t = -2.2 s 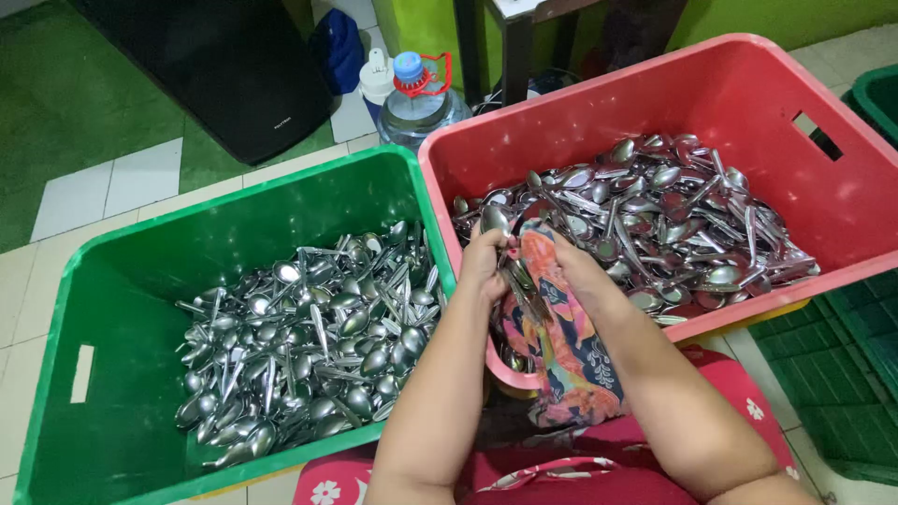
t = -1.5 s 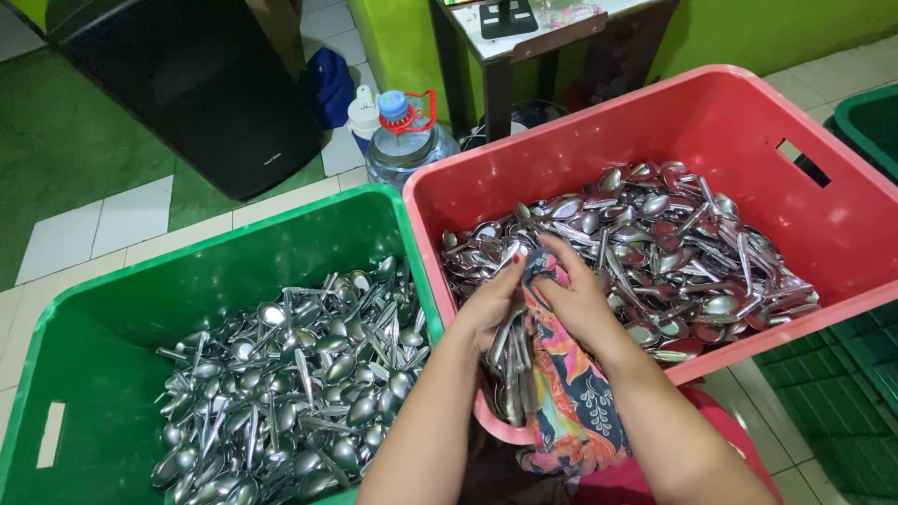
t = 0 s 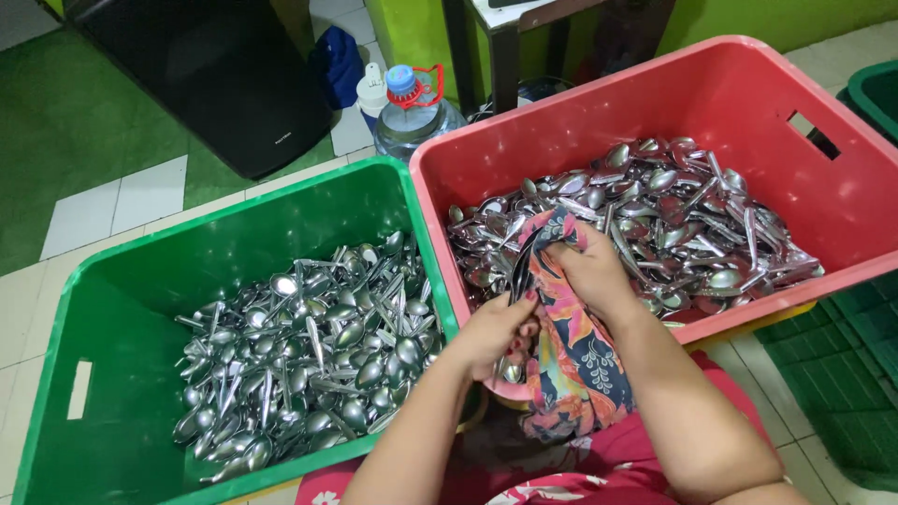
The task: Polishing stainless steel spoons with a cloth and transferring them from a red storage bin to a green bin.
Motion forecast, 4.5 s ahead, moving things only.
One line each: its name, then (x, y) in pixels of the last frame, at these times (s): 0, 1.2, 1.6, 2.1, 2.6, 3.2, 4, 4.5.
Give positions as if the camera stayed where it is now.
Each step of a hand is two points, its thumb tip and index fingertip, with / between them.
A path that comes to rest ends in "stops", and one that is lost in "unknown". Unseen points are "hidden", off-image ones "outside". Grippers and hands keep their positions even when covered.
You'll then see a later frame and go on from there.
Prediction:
floral cloth: (568, 337) (569, 350) (575, 352) (574, 346) (614, 303) (566, 333) (573, 330) (570, 341)
bunch of steel spoons: (519, 302) (525, 316) (525, 324) (516, 290) (525, 287) (511, 291) stops
left hand: (533, 294)/(535, 313) (543, 319)/(547, 286) (541, 315)/(552, 309) (530, 295)/(534, 282) (529, 289)/(541, 297) (531, 301)/(532, 281) (522, 287)/(521, 287) (532, 307)/(528, 296)
right hand: (550, 242)/(543, 224) (543, 278)/(534, 230) (549, 272)/(543, 246) (556, 286)/(543, 274) (671, 242)/(659, 205) (549, 254)/(549, 212) (569, 251)/(565, 218) (552, 263)/(550, 235)

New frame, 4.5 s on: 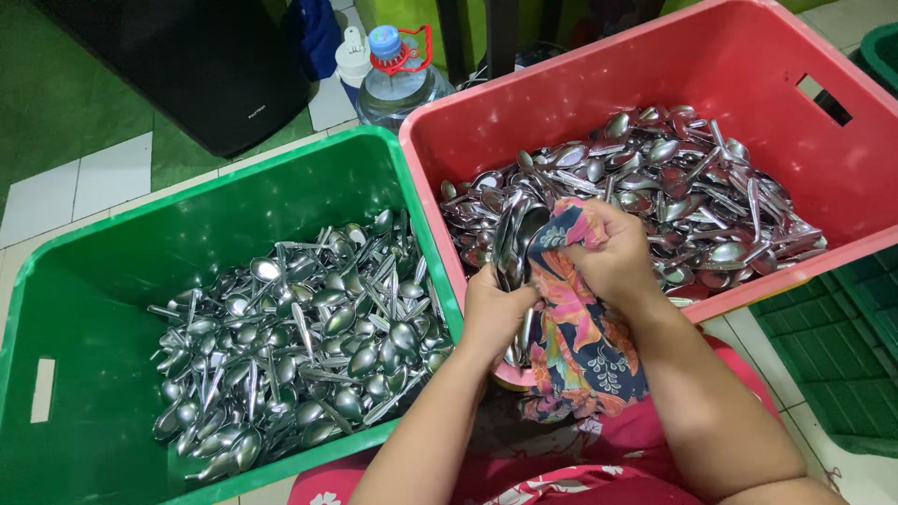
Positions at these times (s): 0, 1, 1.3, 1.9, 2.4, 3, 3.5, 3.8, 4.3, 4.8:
floral cloth: (578, 323) (578, 318) (584, 319) (582, 314) (588, 314) (575, 320) (590, 309) (589, 306) (571, 316) (572, 320)
steel spoon: hidden hidden hidden hidden (563, 248) (554, 216) (602, 203) (601, 205) (584, 205) (545, 182)
left hand: (537, 288)/(532, 277) (537, 284)/(536, 276) (545, 282)/(539, 279) (535, 279)/(530, 273) (537, 278)/(537, 272) (541, 272)/(538, 255) (549, 276)/(537, 272) (550, 273)/(535, 272) (537, 268)/(525, 263) (508, 251)/(525, 267)
right hand: (558, 241)/(557, 211) (558, 245)/(560, 203) (584, 218)/(579, 200) (570, 234)/(566, 202) (594, 209)/(594, 193) (555, 242)/(552, 225) (608, 208)/(608, 197) (605, 210)/(612, 188) (554, 249)/(552, 228) (562, 244)/(559, 207)

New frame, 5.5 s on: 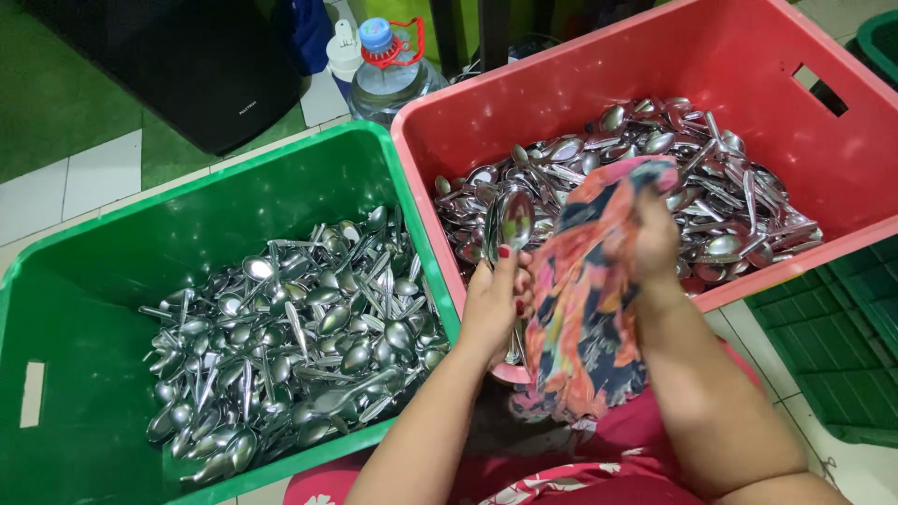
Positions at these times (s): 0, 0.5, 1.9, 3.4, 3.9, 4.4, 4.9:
floral cloth: (589, 292) (572, 317) (575, 320) (587, 312) (566, 327) (588, 311) (566, 325)
bunch of steel spoons: (508, 255) (513, 260) (509, 266) (519, 264) (501, 257) (510, 266) (489, 258)
steel spoon: hidden hidden hidden (567, 235) (553, 212) (603, 195) (600, 169)
left hand: (507, 250)/(525, 264) (529, 282)/(544, 277) (537, 279)/(532, 277) (536, 274)/(535, 276) (521, 267)/(518, 268) (534, 274)/(524, 273) (520, 266)/(512, 269)
right hand: (653, 194)/(633, 197) (538, 247)/(543, 209) (546, 242)/(547, 209) (607, 193)/(605, 186) (537, 246)/(530, 233) (606, 196)/(601, 183) (538, 254)/(535, 233)

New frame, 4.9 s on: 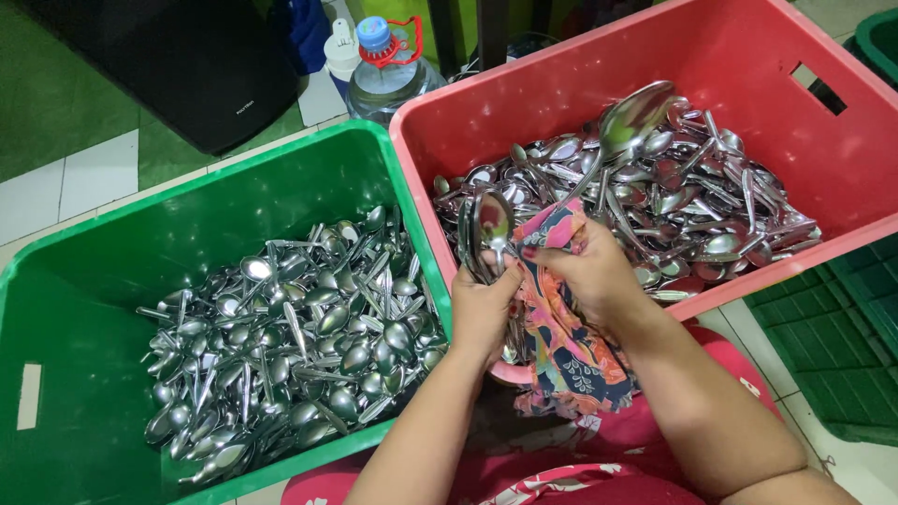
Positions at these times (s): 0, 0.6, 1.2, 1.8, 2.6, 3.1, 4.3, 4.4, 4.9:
floral cloth: (564, 323) (569, 302) (569, 310) (583, 307) (585, 306) (568, 313) (567, 322) (568, 322) (562, 311)
bunch of steel spoons: (487, 255) (498, 261) (496, 262) (521, 268) (514, 261) (497, 255) (487, 255) (490, 252) (495, 256)
steel spoon: hidden hidden hidden hidden (563, 238) (550, 210) (593, 170) (596, 163) hidden
left hand: (518, 263)/(510, 266) (521, 267)/(517, 267) (529, 282)/(516, 272) (540, 276)/(534, 284) (532, 270)/(530, 272) (518, 264)/(515, 263) (519, 261)/(511, 267) (507, 253)/(507, 265) (515, 264)/(518, 261)
right hand: (536, 251)/(533, 230) (563, 214)/(563, 201) (564, 238)/(544, 210) (595, 196)/(590, 195) (597, 190)/(594, 188) (553, 227)/(543, 216) (537, 253)/(531, 235) (543, 248)/(539, 232) (552, 258)/(550, 233)

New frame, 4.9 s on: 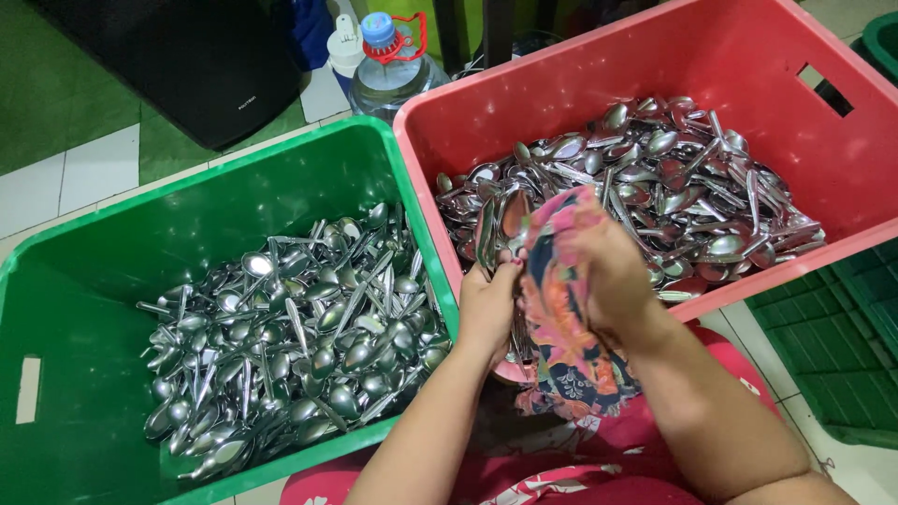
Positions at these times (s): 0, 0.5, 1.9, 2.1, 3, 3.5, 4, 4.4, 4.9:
floral cloth: (565, 309) (567, 323) (707, 331) (640, 283) (601, 299) (588, 299) (607, 293) (604, 293) (574, 311)
bunch of steel spoons: (498, 252) (490, 255) (488, 244) (494, 245) (529, 273) (517, 270) (525, 269) (521, 264) (505, 256)
steel spoon: hidden hidden hidden hidden hidden hidden (567, 252) (568, 232) (557, 203)
left hand: (518, 261)/(521, 258) (509, 265)/(512, 261) (504, 253)/(499, 253) (502, 253)/(508, 252) (549, 284)/(554, 274) (539, 283)/(539, 276) (549, 278)/(548, 278) (545, 273)/(546, 268) (527, 263)/(528, 262)
right hand: (556, 256)/(555, 230) (549, 267)/(541, 240) (538, 289)/(529, 245) (543, 282)/(536, 241) (602, 210)/(595, 203) (574, 215)/(579, 182) (639, 183)/(616, 172) (639, 204)/(629, 191) (557, 232)/(545, 222)

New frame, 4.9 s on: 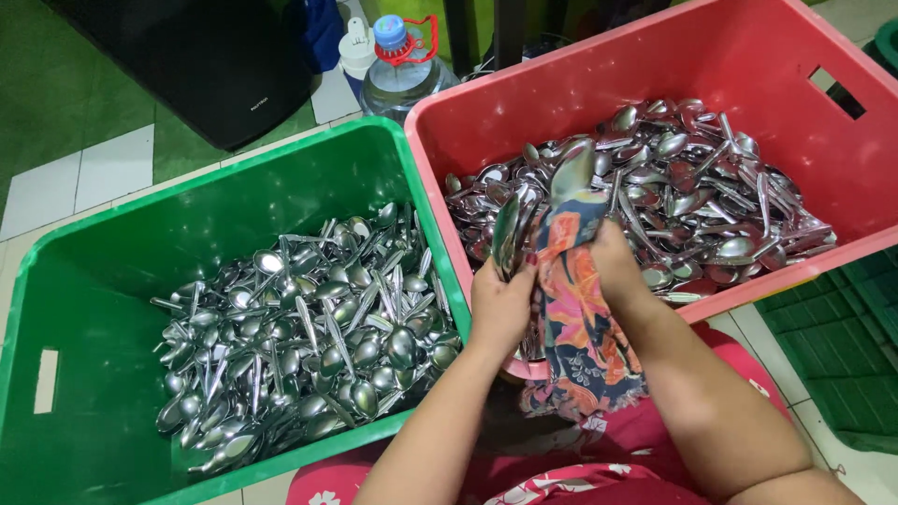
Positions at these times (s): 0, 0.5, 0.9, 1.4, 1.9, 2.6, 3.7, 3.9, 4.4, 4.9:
floral cloth: (579, 311) (612, 299) (578, 312) (563, 327) (619, 287) (583, 303) (589, 300) (595, 299) (588, 308) (571, 322)
bunch of steel spoons: (511, 257) (515, 275) (497, 263) (500, 251) (513, 264) (509, 272) (511, 273) (513, 272) (515, 272) (502, 267)
steel spoon: (563, 205) (602, 196) (594, 170) (452, 199) (409, 335) stops
left hand: (533, 264)/(534, 263) (542, 269)/(539, 271) (532, 262)/(524, 270) (512, 260)/(526, 252) (526, 260)/(535, 261) (539, 286)/(541, 289) (537, 278)/(542, 276) (540, 269)/(543, 261) (542, 269)/(541, 263) (530, 266)/(529, 253)
right hand: (563, 233)/(550, 223) (647, 195)/(615, 194) (572, 231)/(554, 224) (548, 257)/(529, 236) (569, 234)/(552, 222) (594, 210)/(575, 199) (594, 208)/(592, 181) (600, 201)/(598, 185) (611, 209)/(603, 205) (558, 240)/(551, 237)

